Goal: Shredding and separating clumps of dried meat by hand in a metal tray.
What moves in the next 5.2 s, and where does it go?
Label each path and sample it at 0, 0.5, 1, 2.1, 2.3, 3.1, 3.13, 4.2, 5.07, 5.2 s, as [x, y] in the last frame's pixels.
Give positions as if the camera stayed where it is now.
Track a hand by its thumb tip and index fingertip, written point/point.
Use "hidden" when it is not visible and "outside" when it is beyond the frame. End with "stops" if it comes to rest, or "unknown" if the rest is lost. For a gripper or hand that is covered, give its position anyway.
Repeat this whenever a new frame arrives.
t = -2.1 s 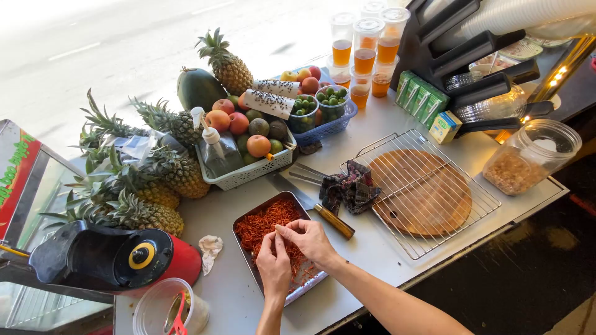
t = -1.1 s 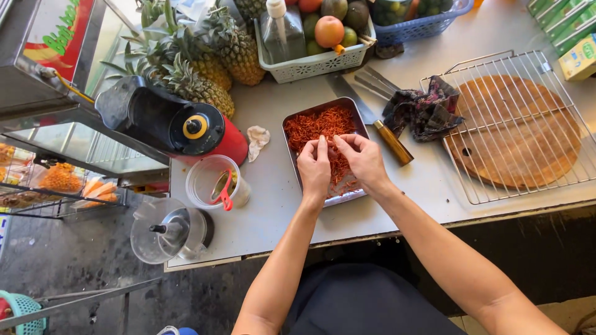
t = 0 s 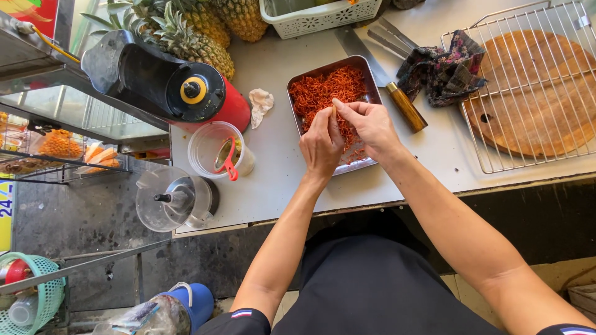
red dried meat shreds: [333, 105] [338, 96] [330, 99] [334, 89] [333, 91] [328, 93] [329, 93] [351, 88] [339, 103] [341, 99]
left hand: [333, 112]/[333, 109] [340, 100]/[340, 110] [332, 101]/[339, 111] [335, 92]/[341, 101] [328, 97]/[339, 108] [329, 95]/[337, 108] [330, 94]/[337, 107] [319, 104]/[322, 107] [335, 102]/[339, 106] [341, 95]/[340, 101]
right hand: [339, 104]/[337, 111] [342, 92]/[339, 104] [339, 96]/[336, 102] [340, 85]/[336, 94] [340, 85]/[335, 96] [334, 87]/[331, 98] [334, 87]/[331, 98] [355, 84]/[353, 80] [353, 104]/[350, 99] [350, 104]/[347, 100]

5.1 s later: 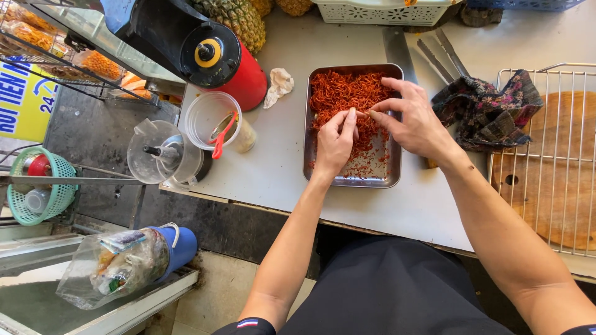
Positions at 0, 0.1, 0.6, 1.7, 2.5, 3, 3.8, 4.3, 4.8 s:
red dried meat shreds: [361, 114] [362, 111] [345, 91] [348, 103] [355, 92] [358, 92] [351, 96] [356, 96] [346, 100]
left hand: [354, 112]/[361, 117] [360, 108]/[361, 112] [343, 96]/[347, 100] [342, 100]/[342, 114] [352, 106]/[347, 93] [356, 100]/[358, 100] [350, 101]/[352, 115] [351, 102]/[353, 106] [343, 101]/[353, 107]
right hand: [375, 118]/[376, 112] [370, 119]/[371, 113] [353, 93]/[351, 97] [352, 98]/[349, 100] [362, 87]/[353, 99] [360, 88]/[366, 93] [356, 93]/[356, 100] [362, 91]/[357, 99] [353, 107]/[354, 99]

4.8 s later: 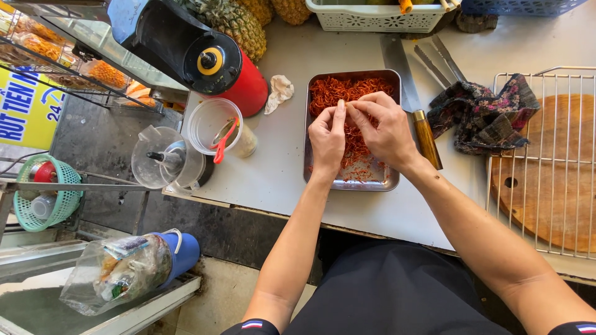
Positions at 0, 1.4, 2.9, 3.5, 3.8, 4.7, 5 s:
red dried meat shreds: [345, 104] [361, 149] [353, 112] [367, 96] [354, 105] [355, 109] [353, 113]
left hand: [341, 105]/[351, 111] [322, 140]/[325, 138] [344, 112]/[352, 108] [351, 123]/[354, 107] [348, 115]/[354, 111] [348, 120]/[349, 114] [353, 122]/[349, 112]
right hand: [351, 111]/[352, 103] [375, 156]/[362, 148] [356, 118]/[360, 110] [371, 94]/[367, 101] [361, 102]/[358, 107] [362, 99]/[361, 99] [357, 111]/[361, 106]

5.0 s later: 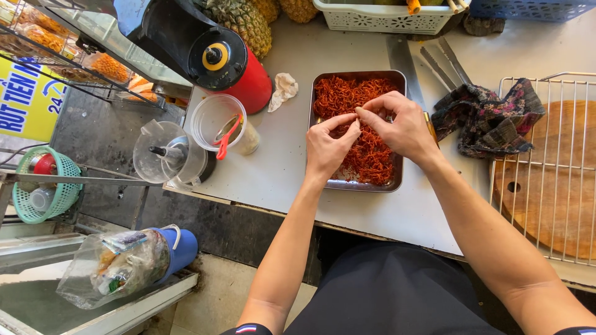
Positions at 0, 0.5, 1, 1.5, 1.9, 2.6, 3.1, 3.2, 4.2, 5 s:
left hand: [357, 123]/[354, 113] [344, 119]/[351, 109] [358, 120]/[360, 114] [357, 120]/[356, 112] [355, 121]/[357, 113] [339, 117]/[348, 105] [354, 122]/[361, 115] [354, 122]/[361, 117] [352, 121]/[358, 117] [349, 118]/[351, 113]
right hand: [362, 112]/[366, 107] [375, 99]/[369, 105] [365, 104]/[362, 108] [364, 104]/[361, 109] [371, 100]/[366, 106] [353, 121]/[355, 114] [360, 111]/[361, 108] [360, 108]/[362, 110] [362, 108]/[359, 113] [360, 110]/[358, 116]

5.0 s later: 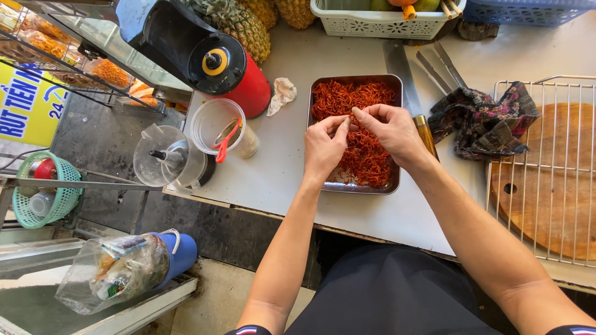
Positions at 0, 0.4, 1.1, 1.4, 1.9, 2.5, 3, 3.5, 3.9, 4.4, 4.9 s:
left hand: [348, 120]/[350, 116] [337, 119]/[338, 115] [355, 124]/[358, 116] [352, 122]/[353, 116] [353, 121]/[353, 115] [348, 117]/[349, 112] [354, 120]/[351, 115] [349, 119]/[348, 114] [343, 117]/[347, 116] [351, 119]/[355, 115] [349, 119]/[354, 117]
right hand: [359, 113]/[357, 118] [369, 108]/[366, 113] [360, 112]/[358, 115] [358, 114]/[357, 121] [358, 113]/[357, 117] [361, 112]/[362, 114] [358, 113]/[358, 117] [360, 110]/[358, 112] [364, 108]/[363, 116] [370, 105]/[367, 109] [358, 113]/[355, 111]

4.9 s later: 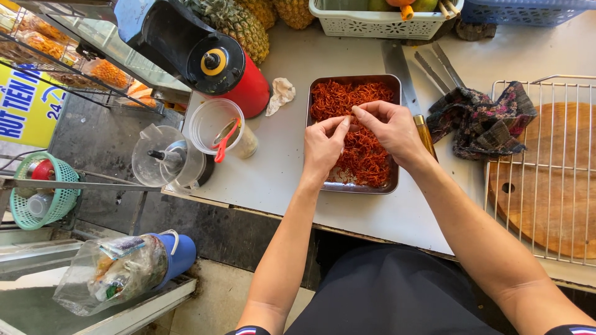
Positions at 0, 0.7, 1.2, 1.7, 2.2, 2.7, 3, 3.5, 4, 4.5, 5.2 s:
left hand: [348, 119]/[353, 117] [343, 124]/[343, 120] [350, 111]/[348, 112] [344, 110]/[346, 116] [336, 115]/[339, 134] [357, 123]/[357, 114] [356, 123]/[356, 116] [342, 111]/[345, 112] [345, 109]/[350, 116] [344, 109]/[352, 121] [336, 111]/[345, 126]
right hand: [357, 113]/[354, 110] [352, 118]/[356, 121] [354, 112]/[352, 119] [351, 109]/[346, 115] [363, 113]/[363, 110] [357, 109]/[354, 106] [357, 105]/[356, 98] [356, 109]/[354, 112] [353, 110]/[352, 113] [356, 110]/[349, 113] [368, 100]/[364, 109]

